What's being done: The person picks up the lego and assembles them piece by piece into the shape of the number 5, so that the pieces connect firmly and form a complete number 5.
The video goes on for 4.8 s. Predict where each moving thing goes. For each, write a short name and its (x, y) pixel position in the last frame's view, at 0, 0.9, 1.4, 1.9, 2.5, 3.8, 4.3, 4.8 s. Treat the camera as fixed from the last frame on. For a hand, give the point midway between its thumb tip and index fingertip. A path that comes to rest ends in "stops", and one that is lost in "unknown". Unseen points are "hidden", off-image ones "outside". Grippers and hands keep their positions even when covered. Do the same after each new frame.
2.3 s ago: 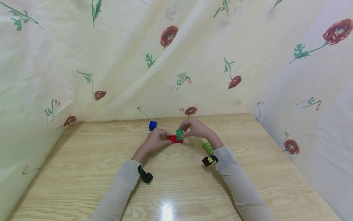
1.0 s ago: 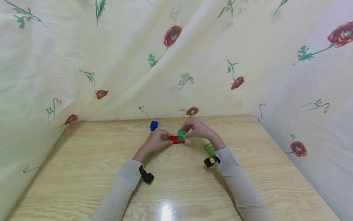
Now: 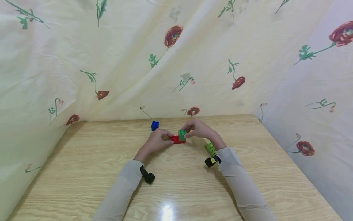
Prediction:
right hand: (188, 134) (188, 134) (188, 134) (189, 134) (188, 134) (188, 134) (200, 135) (213, 145)

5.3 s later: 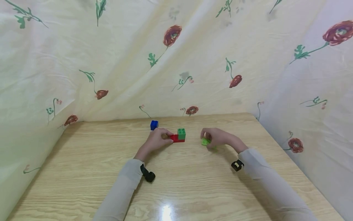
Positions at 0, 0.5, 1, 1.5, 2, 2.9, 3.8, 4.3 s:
lime green flat lego plate: (207, 142) (207, 139) (203, 132) (198, 120) (188, 115) (182, 116) (178, 124) (178, 126)
right hand: (211, 143) (215, 141) (212, 133) (205, 121) (195, 116) (189, 118) (185, 126) (185, 127)

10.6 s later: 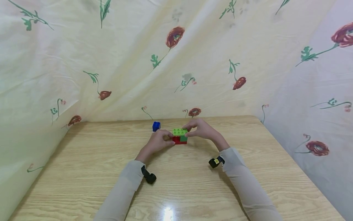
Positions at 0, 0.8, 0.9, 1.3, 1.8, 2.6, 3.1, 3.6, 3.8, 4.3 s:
left hand: (180, 141) (180, 141) (180, 141) (180, 141) (180, 141) (180, 141) (180, 141) (179, 136) (176, 130) (161, 119)

